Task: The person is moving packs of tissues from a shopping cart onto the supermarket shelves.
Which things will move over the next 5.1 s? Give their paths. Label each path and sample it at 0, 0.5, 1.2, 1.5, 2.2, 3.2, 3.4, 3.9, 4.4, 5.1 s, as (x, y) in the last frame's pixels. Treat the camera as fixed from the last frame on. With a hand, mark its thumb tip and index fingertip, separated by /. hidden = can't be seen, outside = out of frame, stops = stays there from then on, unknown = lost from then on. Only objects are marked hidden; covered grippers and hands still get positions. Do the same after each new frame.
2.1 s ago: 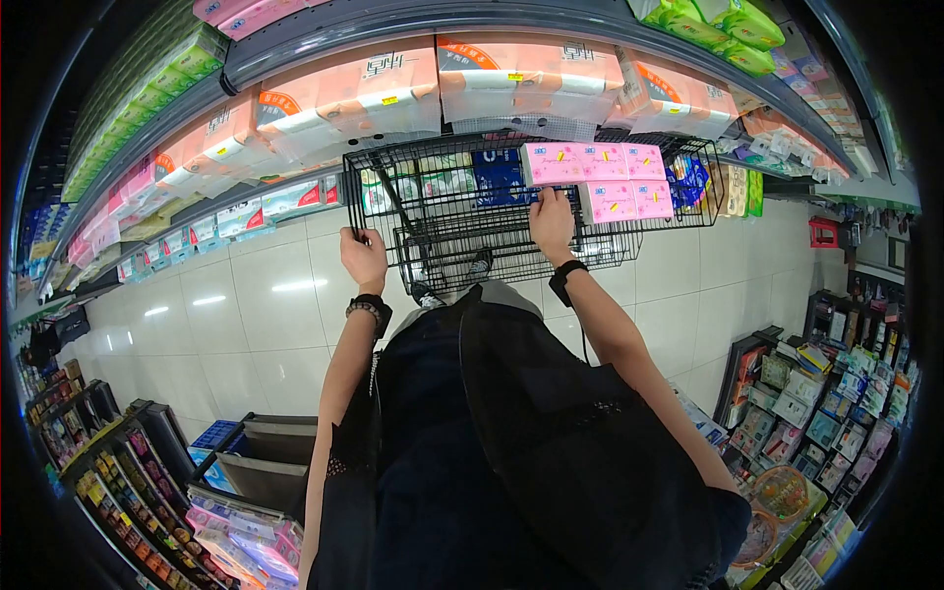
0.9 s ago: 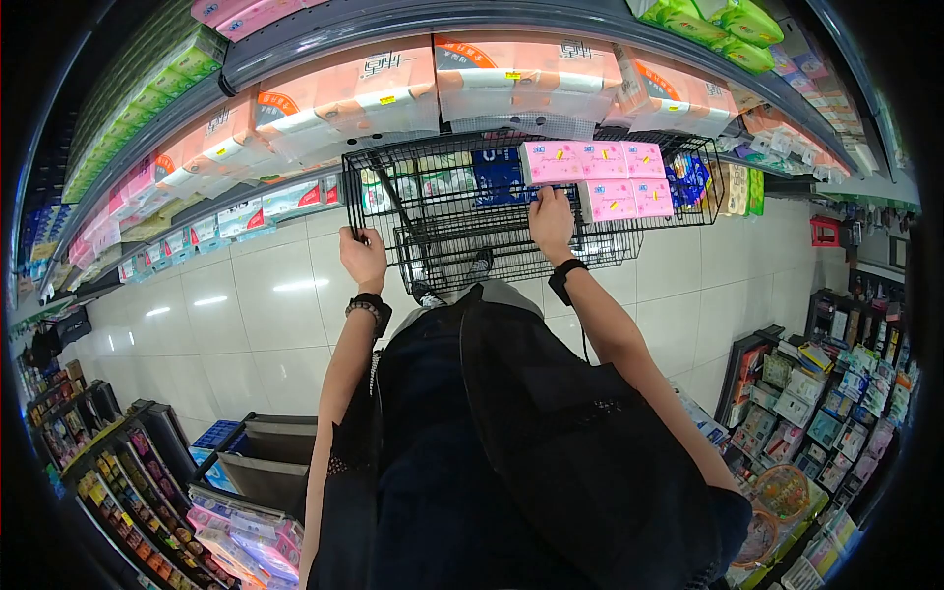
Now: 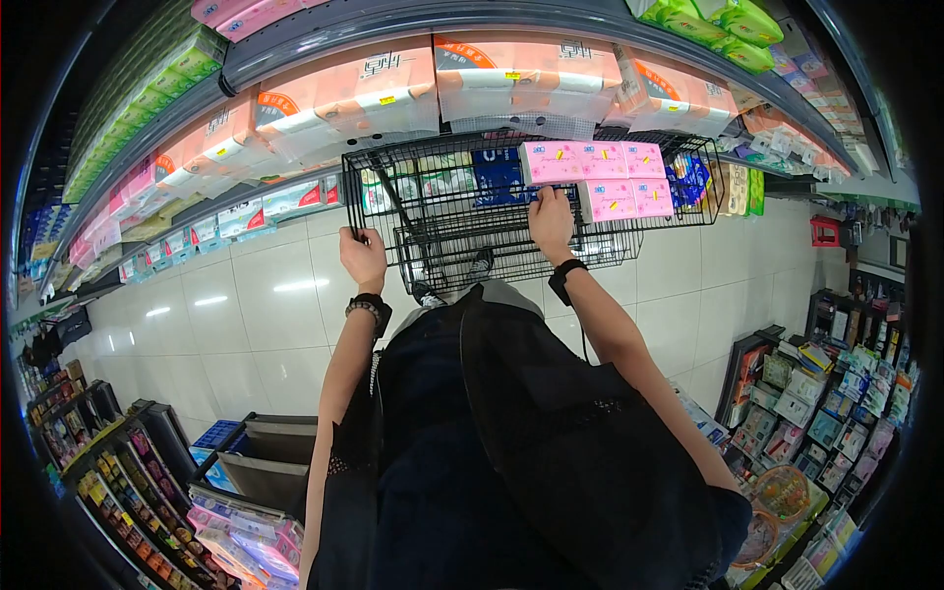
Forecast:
right hand: (536, 197)/(542, 195) (537, 196)/(542, 193) (536, 197)/(542, 195) (536, 197)/(542, 195) (537, 197)/(542, 193) (544, 197)/(585, 174) stops

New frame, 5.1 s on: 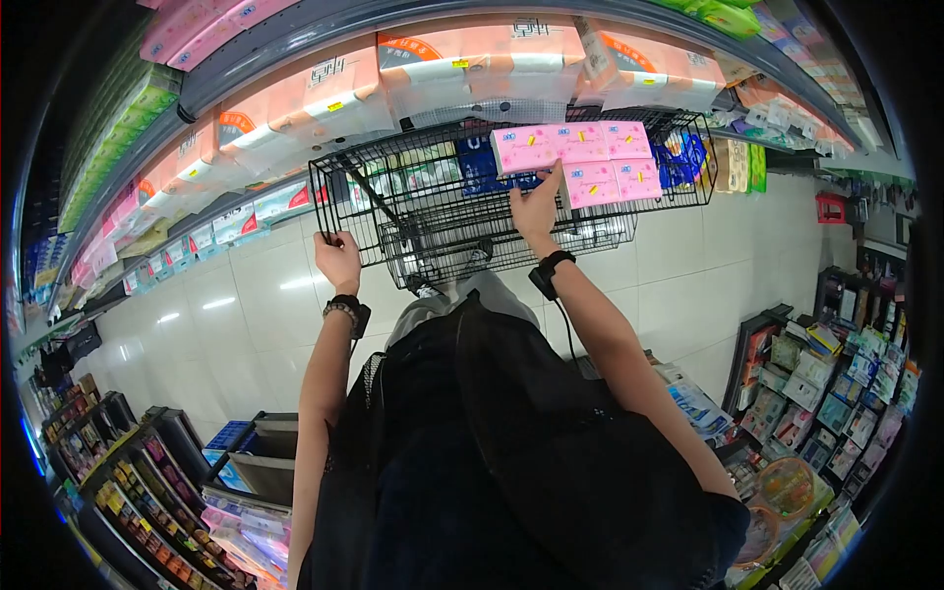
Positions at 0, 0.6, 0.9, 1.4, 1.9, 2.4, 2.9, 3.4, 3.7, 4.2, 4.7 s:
right hand: (516, 186)/(561, 160) (517, 186)/(557, 157) (517, 185)/(556, 157) (519, 182)/(559, 155) (518, 168)/(549, 163) (529, 163)/(548, 160) (535, 166)/(546, 160) (521, 170)/(547, 159) (513, 171)/(544, 159) stops

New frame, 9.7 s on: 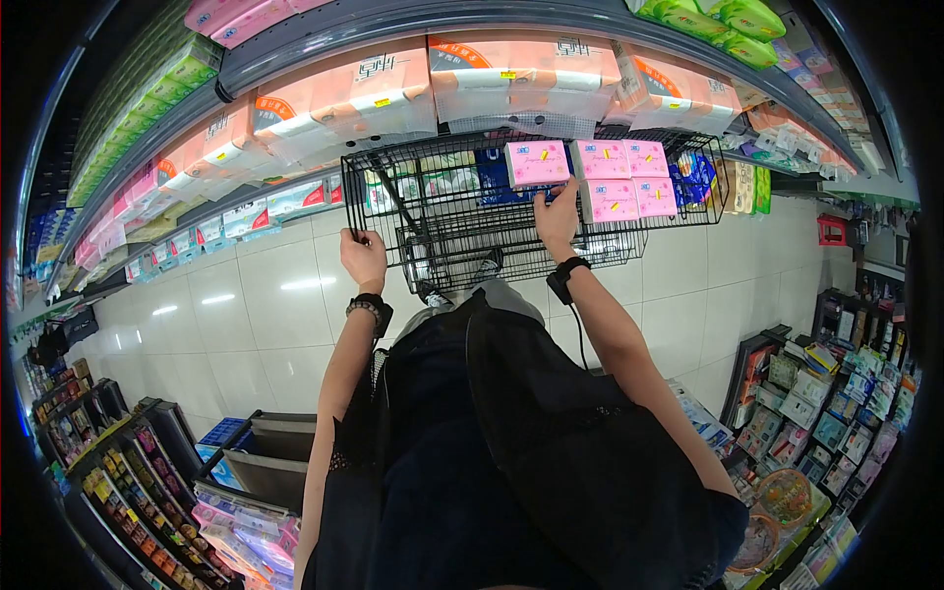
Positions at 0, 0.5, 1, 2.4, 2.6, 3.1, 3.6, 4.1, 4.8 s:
black wire shopping cart: (519, 205) (519, 206) (519, 205) (514, 209) (516, 208) (495, 206) (488, 204) (487, 203) (474, 221)
pink tissue pack: (538, 162) (538, 163) (538, 163) (526, 170) (525, 169) (398, 105) outside outside outside
right hand: (542, 191)/(568, 173) (542, 192)/(569, 172) (542, 192)/(568, 173) (522, 192)/(549, 145) (520, 191)/(534, 143) (431, 156)/(387, 52) unknown

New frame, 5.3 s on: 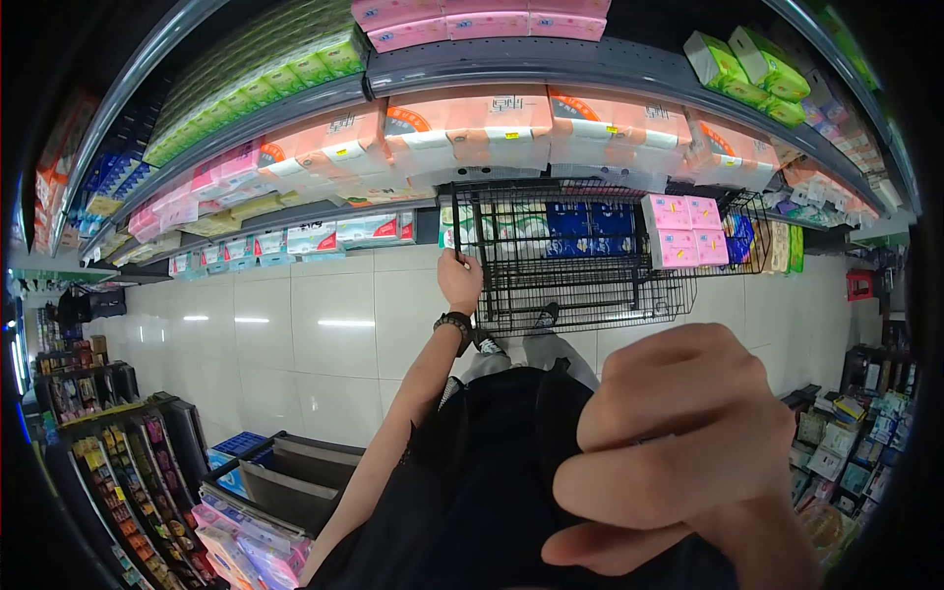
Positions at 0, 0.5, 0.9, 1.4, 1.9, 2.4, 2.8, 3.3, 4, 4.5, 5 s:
black wire shopping cart: (583, 251) (605, 255) (615, 250) (602, 247) (591, 242) (605, 234) (599, 232) (600, 230) (604, 250) (607, 246) (590, 240)
pink tissue pack: (677, 248) (677, 248) (674, 249) (667, 252) (670, 198) outside outside outside hidden hidden outside
left hand: (465, 253)/(460, 256) (465, 251)/(460, 257) (462, 248)/(455, 259) (459, 249)/(449, 262) (461, 249)/(431, 273) (460, 250)/(436, 269) stops
right hand: (527, 550)/(582, 491) (607, 298)/(594, 262) (694, 261)/(691, 224) (682, 261)/(679, 226) (691, 219)/(680, 166) outside outside outside (638, 268)/(632, 245) (688, 230)/(689, 194) (671, 239)/(664, 197)

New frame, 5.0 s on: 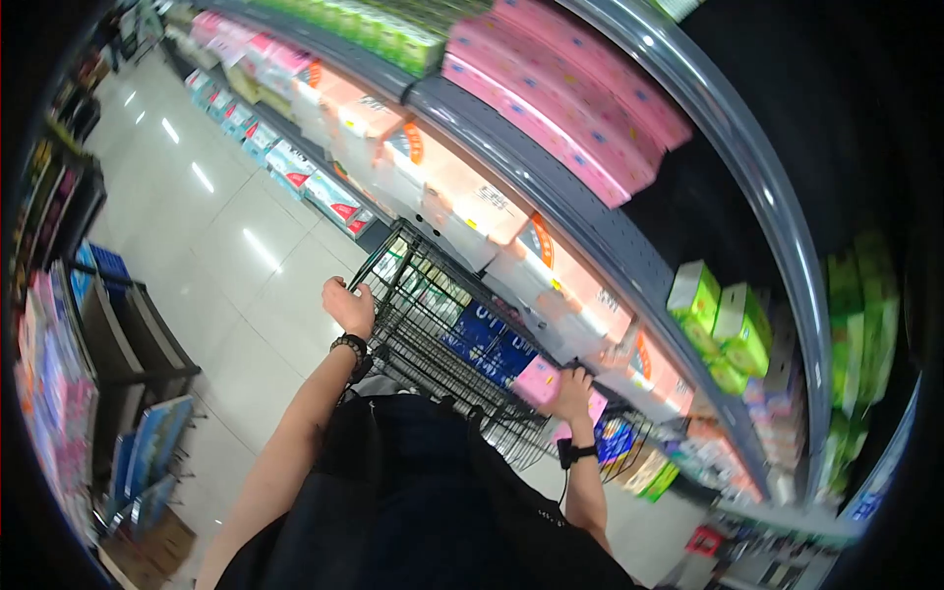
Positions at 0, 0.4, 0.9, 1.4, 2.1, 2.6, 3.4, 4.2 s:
black wire shopping cart: (472, 354) (460, 353) (448, 352) (445, 352) (433, 354) (444, 357) (483, 372) (493, 383)
pink tissue pack: (541, 383) (502, 218) (514, 24) stops
pink tissue pack: (594, 403) (594, 403) (594, 403) (594, 403) (594, 403) (580, 396) (506, 355) (496, 365)
right hand: (541, 405)/(563, 368) (508, 264)/(514, 184) (496, 45)/outside (503, 34)/outside (447, 371)/(446, 353) (563, 392)/(613, 379) (483, 361)/(531, 340) (497, 392)/(522, 362)

